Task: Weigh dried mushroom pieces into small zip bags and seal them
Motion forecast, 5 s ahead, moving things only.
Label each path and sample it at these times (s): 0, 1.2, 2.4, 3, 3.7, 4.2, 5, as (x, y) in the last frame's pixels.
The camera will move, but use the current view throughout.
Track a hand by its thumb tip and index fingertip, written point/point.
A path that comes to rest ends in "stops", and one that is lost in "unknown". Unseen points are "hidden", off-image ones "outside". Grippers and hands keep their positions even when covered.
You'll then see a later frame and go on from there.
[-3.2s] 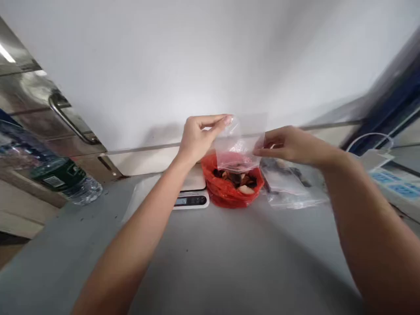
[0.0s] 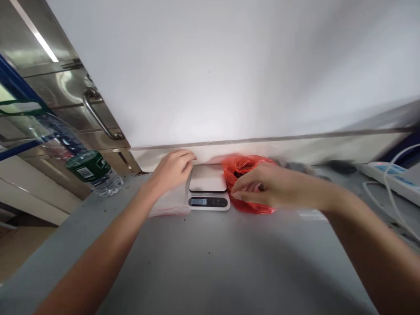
small clear zip bag: (301, 170) (311, 159) (234, 174) (239, 178) (235, 168) (242, 151) (260, 148)
left hand: (189, 163)/(200, 163) (250, 170)/(246, 179) (215, 163)/(209, 154) (244, 181)/(240, 194) (224, 165)/(223, 173) (215, 147)/(212, 141) (258, 128)/(258, 129)
right hand: (231, 195)/(256, 208) (302, 161)/(301, 151) (253, 182)/(276, 182) (242, 180)/(249, 180) (243, 172)/(251, 173) (261, 174)/(243, 131) (301, 173)/(296, 180)

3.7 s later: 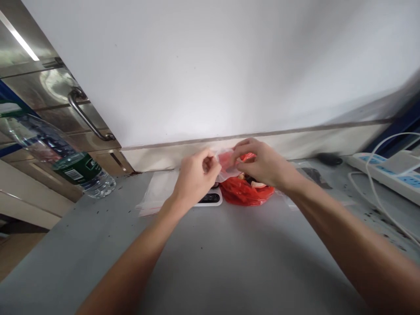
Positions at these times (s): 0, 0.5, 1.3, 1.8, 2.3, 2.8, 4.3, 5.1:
small clear zip bag: (223, 164) (231, 148) (247, 145) (258, 138) (216, 157) (156, 188) (158, 190) (158, 190)
red plastic bag of dried mushrooms: (247, 186) (247, 186) (247, 186) (247, 186) (247, 186) (247, 186) (247, 181) (251, 175)
left hand: (214, 162)/(213, 170) (205, 145)/(203, 138) (246, 124)/(245, 126) (263, 116)/(265, 119) (191, 142)/(186, 159) (128, 175)/(135, 177) (223, 165)/(231, 170) (244, 182)/(247, 155)
right hand: (232, 168)/(239, 169) (248, 170)/(231, 128) (286, 167)/(283, 174) (260, 161)/(261, 155) (230, 153)/(237, 159) (161, 183)/(154, 184) (249, 176)/(237, 176) (256, 150)/(249, 139)

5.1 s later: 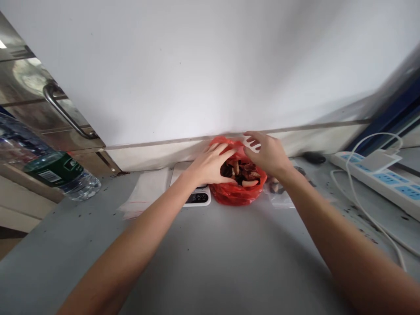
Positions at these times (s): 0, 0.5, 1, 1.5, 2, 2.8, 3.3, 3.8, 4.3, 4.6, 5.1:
small clear zip bag: (280, 192) (280, 192) (280, 192) (291, 163) (227, 177) (216, 174) (212, 175) (217, 160) (216, 154) (222, 150) (233, 140)
left hand: (232, 181)/(236, 155) (229, 186)/(230, 157) (248, 185)/(246, 171) (228, 163)/(228, 157) (210, 155)/(208, 162) (226, 174)/(213, 181) (214, 176)/(205, 187) (208, 159)/(204, 167) unknown
right hand: (245, 150)/(238, 138) (238, 157)/(242, 164) (268, 173)/(273, 166) (270, 149)/(275, 144) (220, 174)/(233, 160) unknown

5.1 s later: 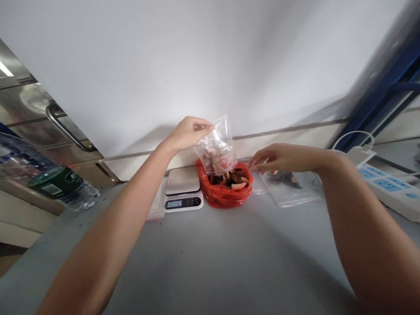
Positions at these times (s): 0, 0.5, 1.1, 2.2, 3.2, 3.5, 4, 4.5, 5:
small clear zip bag: (217, 147) (221, 145) (134, 164) (129, 208) (133, 201) stops
small clear zip bag: (289, 186) (289, 186) (289, 186) (289, 186) (289, 186) (289, 186) (290, 186) (285, 169) (210, 179)
left hand: (213, 130)/(216, 134) (226, 122)/(228, 126) (137, 174)/(134, 171) (157, 197)/(165, 186) (199, 160)/(203, 153) (201, 159)/(205, 158) (238, 191)/(240, 183) (219, 164)/(224, 166) (197, 161)/(199, 156)
right hand: (250, 171)/(250, 174) (235, 169)/(232, 158) (175, 159)/(176, 159) (149, 225)/(148, 232) (220, 172)/(216, 176) (226, 164)/(217, 164) (268, 176)/(275, 169) (275, 153)/(275, 149) (213, 170)/(223, 159)

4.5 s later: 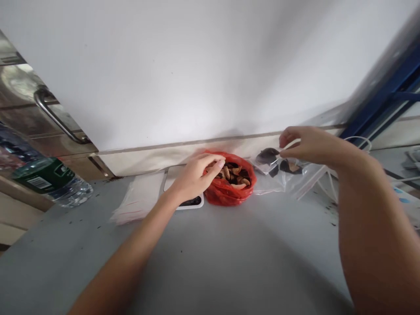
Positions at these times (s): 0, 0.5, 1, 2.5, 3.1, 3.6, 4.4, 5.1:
small clear zip bag: (289, 170) (217, 177) (199, 175) (203, 172) (212, 159) (228, 142) (195, 155) (136, 196)
left hand: (223, 162)/(227, 165) (199, 159)/(202, 153) (182, 161)/(182, 155) (195, 161)/(198, 169) (193, 142)/(194, 144) (231, 121)/(233, 128) (166, 159)/(165, 163) (111, 184)/(123, 183)
right hand: (278, 154)/(278, 150) (217, 168)/(226, 158) (211, 173)/(221, 176) (200, 180)/(198, 173) (241, 174)/(238, 178) (251, 167)/(247, 162) (211, 147)/(218, 155) (130, 217)/(139, 215)

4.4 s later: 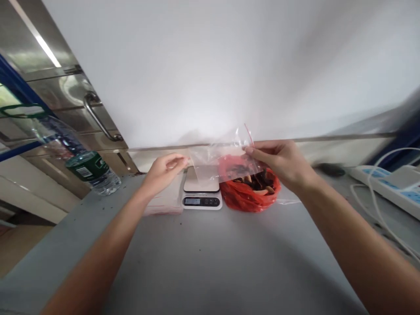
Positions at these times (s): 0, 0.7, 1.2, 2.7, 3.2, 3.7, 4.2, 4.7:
small clear zip bag: (220, 156) (162, 190) (168, 194) (159, 191) stops
small clear zip bag: (286, 194) (286, 194) (286, 194) (286, 194) (286, 194) (296, 175) (257, 182) (227, 179)
left hand: (192, 158)/(189, 161) (139, 178)/(148, 177) (171, 186)/(177, 180) (231, 167)/(237, 152) (242, 169)/(249, 168) (245, 174)/(252, 175) (237, 156)/(237, 153) (210, 163)/(209, 149)
right hand: (238, 149)/(243, 158) (154, 209)/(161, 209) (163, 215)/(167, 214) (254, 177)/(245, 174) (283, 168)/(280, 164) (288, 170)/(296, 164) (255, 166)/(258, 161) (237, 173)/(252, 177)

